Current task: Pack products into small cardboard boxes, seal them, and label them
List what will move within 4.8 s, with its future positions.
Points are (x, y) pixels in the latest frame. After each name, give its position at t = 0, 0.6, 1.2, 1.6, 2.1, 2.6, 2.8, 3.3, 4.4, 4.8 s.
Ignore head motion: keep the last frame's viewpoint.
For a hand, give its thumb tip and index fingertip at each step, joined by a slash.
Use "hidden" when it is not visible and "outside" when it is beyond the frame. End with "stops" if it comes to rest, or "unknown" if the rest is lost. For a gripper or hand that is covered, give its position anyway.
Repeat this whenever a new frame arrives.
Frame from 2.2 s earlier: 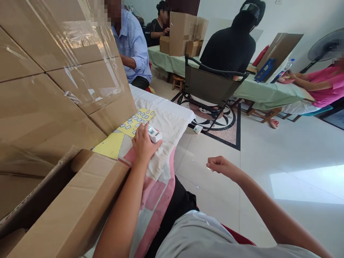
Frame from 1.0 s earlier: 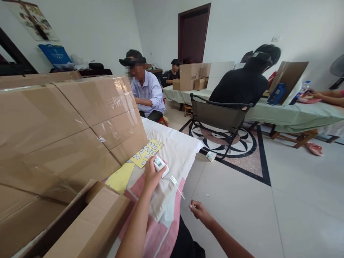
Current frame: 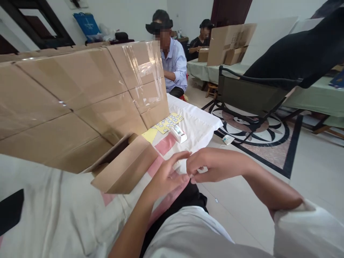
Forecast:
strip of clear tape: (185, 168) (148, 190) (132, 205) (141, 178) (137, 161) (135, 164) (132, 153) (126, 155) (133, 158) (131, 166)
left hand: (188, 172)/(187, 152) (149, 212)/(161, 200) (138, 213)/(127, 183) (165, 193)/(160, 181) (147, 185)/(150, 190) (142, 187)/(153, 191) (154, 193)/(160, 196) (130, 157)/(116, 153) (147, 169)/(146, 169) (140, 174)/(139, 176)
right hand: (195, 178)/(202, 181) (107, 181)/(153, 163) (134, 191)/(141, 176) (129, 164)/(131, 156) (126, 141)/(136, 127) (123, 142)/(124, 128) (121, 146)/(121, 133) (111, 156)/(114, 146) (119, 150)/(127, 139) (115, 161)/(132, 149)

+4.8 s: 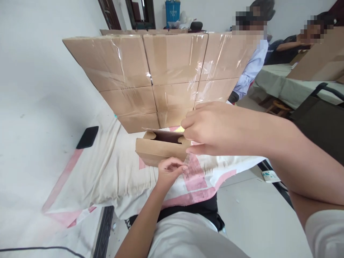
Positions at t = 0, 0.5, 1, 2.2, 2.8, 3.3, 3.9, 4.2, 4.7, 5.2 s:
small brown cardboard box: (163, 148) (165, 142) (169, 140) (173, 139) (173, 139) (174, 138) (174, 140) (175, 140) (175, 141) (179, 138)
strip of clear tape: (188, 156) (187, 147) (183, 144) (168, 141) (161, 140) (166, 141) (169, 142) (171, 141) (170, 143) (175, 136)
left hand: (187, 165)/(183, 166) (189, 154)/(186, 162) (182, 152)/(180, 160) (154, 158)/(158, 153) (143, 149)/(144, 148) (153, 149)/(153, 149) (157, 152)/(158, 153) (162, 151)/(162, 156) (163, 154)/(163, 160) (167, 156)/(168, 160)
right hand: (188, 146)/(205, 143) (183, 138)/(200, 137) (187, 130)/(202, 126) (176, 122)/(190, 114) (175, 122)/(187, 122) (180, 119)/(190, 123) (180, 124)/(190, 128) (180, 125)/(188, 130) (179, 125)/(186, 131) (182, 123)/(187, 130)

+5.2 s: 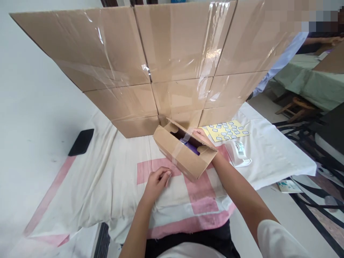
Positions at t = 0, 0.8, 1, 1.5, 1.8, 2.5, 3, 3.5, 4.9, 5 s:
small brown cardboard box: (185, 149) (182, 152) (180, 153) (181, 154) (181, 155) (184, 154) (181, 156) (176, 156) stops
strip of clear tape: (180, 146) (176, 165) (185, 171) (217, 131) (203, 138) (183, 149) (179, 150) (173, 152) stops
left hand: (170, 171)/(171, 175) (107, 164)/(130, 171) (153, 106)/(165, 122) (238, 88)/(232, 99) (213, 115)/(205, 123) (172, 156)/(163, 161) (169, 162)/(165, 166) (167, 167)/(166, 170) (165, 167)/(165, 173) (164, 168)/(166, 173)
right hand: (189, 132)/(195, 139) (197, 160)/(191, 141) (192, 163)/(188, 141) (194, 161)/(187, 147) (196, 160)/(184, 155) (198, 158)/(200, 139) (194, 162)/(193, 134) (192, 162)/(190, 135) (192, 156)/(187, 141) (192, 157)/(187, 140)

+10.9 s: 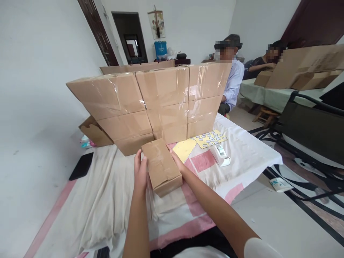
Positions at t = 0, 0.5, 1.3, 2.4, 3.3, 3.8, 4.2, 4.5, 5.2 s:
small brown cardboard box: (161, 166) (162, 165) (162, 163) (163, 163) (163, 164) (164, 165) (167, 159) (170, 157) (167, 160)
strip of clear tape: (161, 160) (162, 157) (160, 160) (163, 158) (163, 158) (163, 158) (167, 154) (170, 152) (165, 155)
left hand: (146, 156)/(142, 149) (160, 155)/(146, 146) (158, 156)/(146, 146) (149, 163)/(148, 159) unknown
right hand: (169, 149)/(165, 144) (166, 155)/(163, 140) (162, 157)/(161, 140) unknown

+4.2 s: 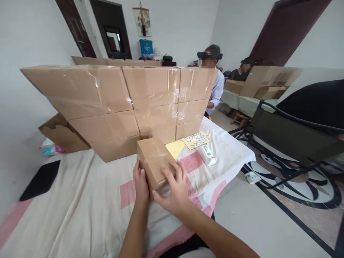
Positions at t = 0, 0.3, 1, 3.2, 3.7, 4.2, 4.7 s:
small brown cardboard box: (157, 163) (161, 161) (158, 165) hidden (220, 123) (206, 114) hidden
right hand: (155, 193)/(160, 171) (177, 171)/(181, 157) (173, 176)/(177, 158) unknown

